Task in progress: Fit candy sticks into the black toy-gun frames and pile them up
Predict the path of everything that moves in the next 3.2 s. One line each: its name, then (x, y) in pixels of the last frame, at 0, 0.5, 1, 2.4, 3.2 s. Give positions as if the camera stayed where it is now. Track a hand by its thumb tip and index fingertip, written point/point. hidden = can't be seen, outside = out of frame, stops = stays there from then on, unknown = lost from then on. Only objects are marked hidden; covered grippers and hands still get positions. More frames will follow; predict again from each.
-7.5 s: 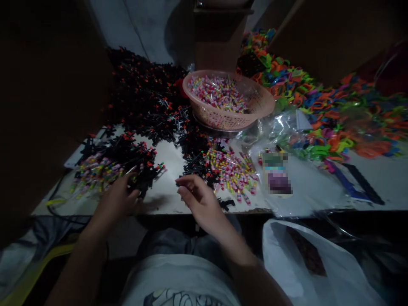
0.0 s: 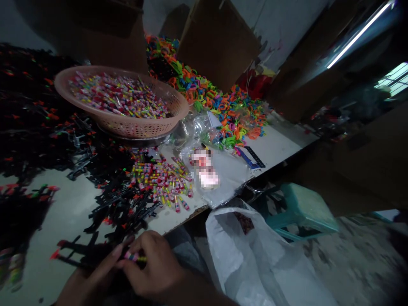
right hand: (119, 268)/(128, 252) (158, 220)/(155, 206) (179, 196)/(179, 185) (209, 178)/(207, 171) (192, 195)/(192, 186)

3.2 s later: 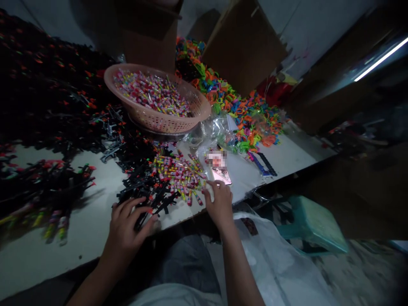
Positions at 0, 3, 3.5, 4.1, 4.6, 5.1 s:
black toy-gun frame: (142, 220) hidden hidden (147, 204) (144, 237) (148, 232)
candy stick: hidden (202, 195) (197, 194) (174, 208) (165, 223) (173, 232)
right hand: (206, 190)/(206, 181) (191, 197)/(192, 192) (190, 195)/(187, 193) (174, 214)/(170, 200) (164, 229)/(154, 213) (166, 238)/(156, 230)

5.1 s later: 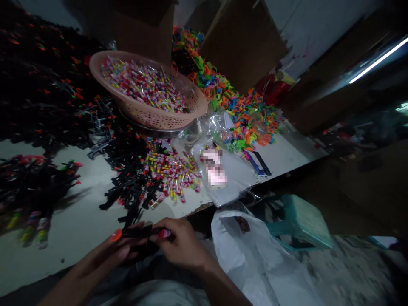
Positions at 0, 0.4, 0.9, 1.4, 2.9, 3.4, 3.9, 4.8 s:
black toy-gun frame: (137, 235) (118, 231) (110, 241) (94, 267) hidden hidden hidden hidden
candy stick: (164, 234) (159, 229) (150, 247) (144, 261) hidden hidden hidden hidden
left hand: (136, 243)/(143, 233) (137, 234)/(134, 226) (138, 252)/(130, 236) (130, 272)/(122, 252) unknown
right hand: (156, 240)/(145, 232) (155, 240)/(155, 226) (149, 255)/(151, 249) (146, 267)/(142, 263) (221, 187)/(224, 179) (219, 186)/(223, 179) (220, 187)/(224, 180) (207, 170)/(222, 166)

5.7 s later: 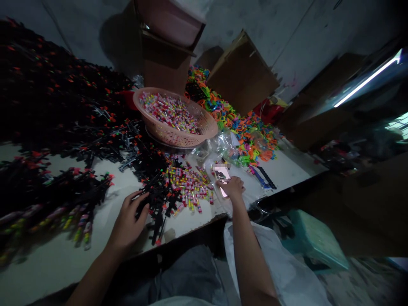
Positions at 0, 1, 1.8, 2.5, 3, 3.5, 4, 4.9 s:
black toy-gun frame: hidden (139, 206) (133, 235) (127, 248) (127, 247) (87, 218) hidden hidden
candy stick: hidden (200, 208) (177, 236) (165, 247) (159, 245) (106, 237) hidden hidden
black toy-gun frame: hidden (164, 229) (164, 229) (164, 229) (164, 229) (164, 229) (164, 229) (165, 251)
left hand: (147, 204)/(148, 194) (134, 205)/(133, 198) (152, 245)/(146, 235) (153, 253)/(146, 240) (152, 247)/(148, 237) (108, 217)/(101, 213) (140, 238)/(160, 220) (162, 253)/(171, 236)
right hand: (218, 182)/(231, 179) (202, 213)/(199, 207) (179, 236)/(171, 231) (171, 245)/(164, 248) (156, 256)/(155, 248) (172, 234)/(170, 228) (190, 217)/(186, 207) (199, 207)/(195, 201)

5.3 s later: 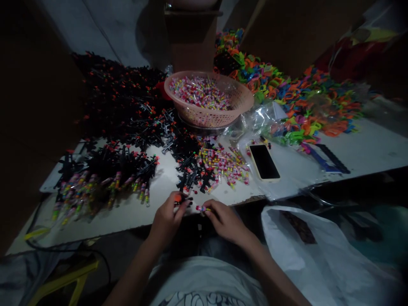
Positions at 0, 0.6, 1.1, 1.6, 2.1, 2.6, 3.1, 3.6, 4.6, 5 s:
black toy-gun frame: (183, 202) (180, 198) (177, 202) (176, 207) (128, 163) hidden hidden hidden hidden hidden
black toy-gun frame: hidden hidden hidden hidden (183, 182) (183, 182) (178, 193) (174, 189) (177, 195) (177, 198)
candy stick: hidden hidden hidden hidden hidden (225, 186) (198, 202) (197, 199) (200, 204) (199, 205)
left hand: (186, 202)/(184, 197) (196, 208)/(190, 197) (194, 210)/(188, 201) (194, 208)/(195, 203) (134, 168)/(128, 161) (183, 189)/(181, 177) (172, 202)/(175, 187) (185, 196)/(178, 185) (196, 206)/(186, 195) (194, 204)/(192, 199)
right hand: (210, 209)/(205, 207) (208, 213)/(204, 208) (207, 215)/(200, 210) (195, 216)/(199, 217) (228, 184)/(230, 181) (226, 185)/(224, 181) (200, 205)/(194, 202) (199, 202)/(193, 199) (205, 207)/(196, 207) (193, 211)/(194, 205)

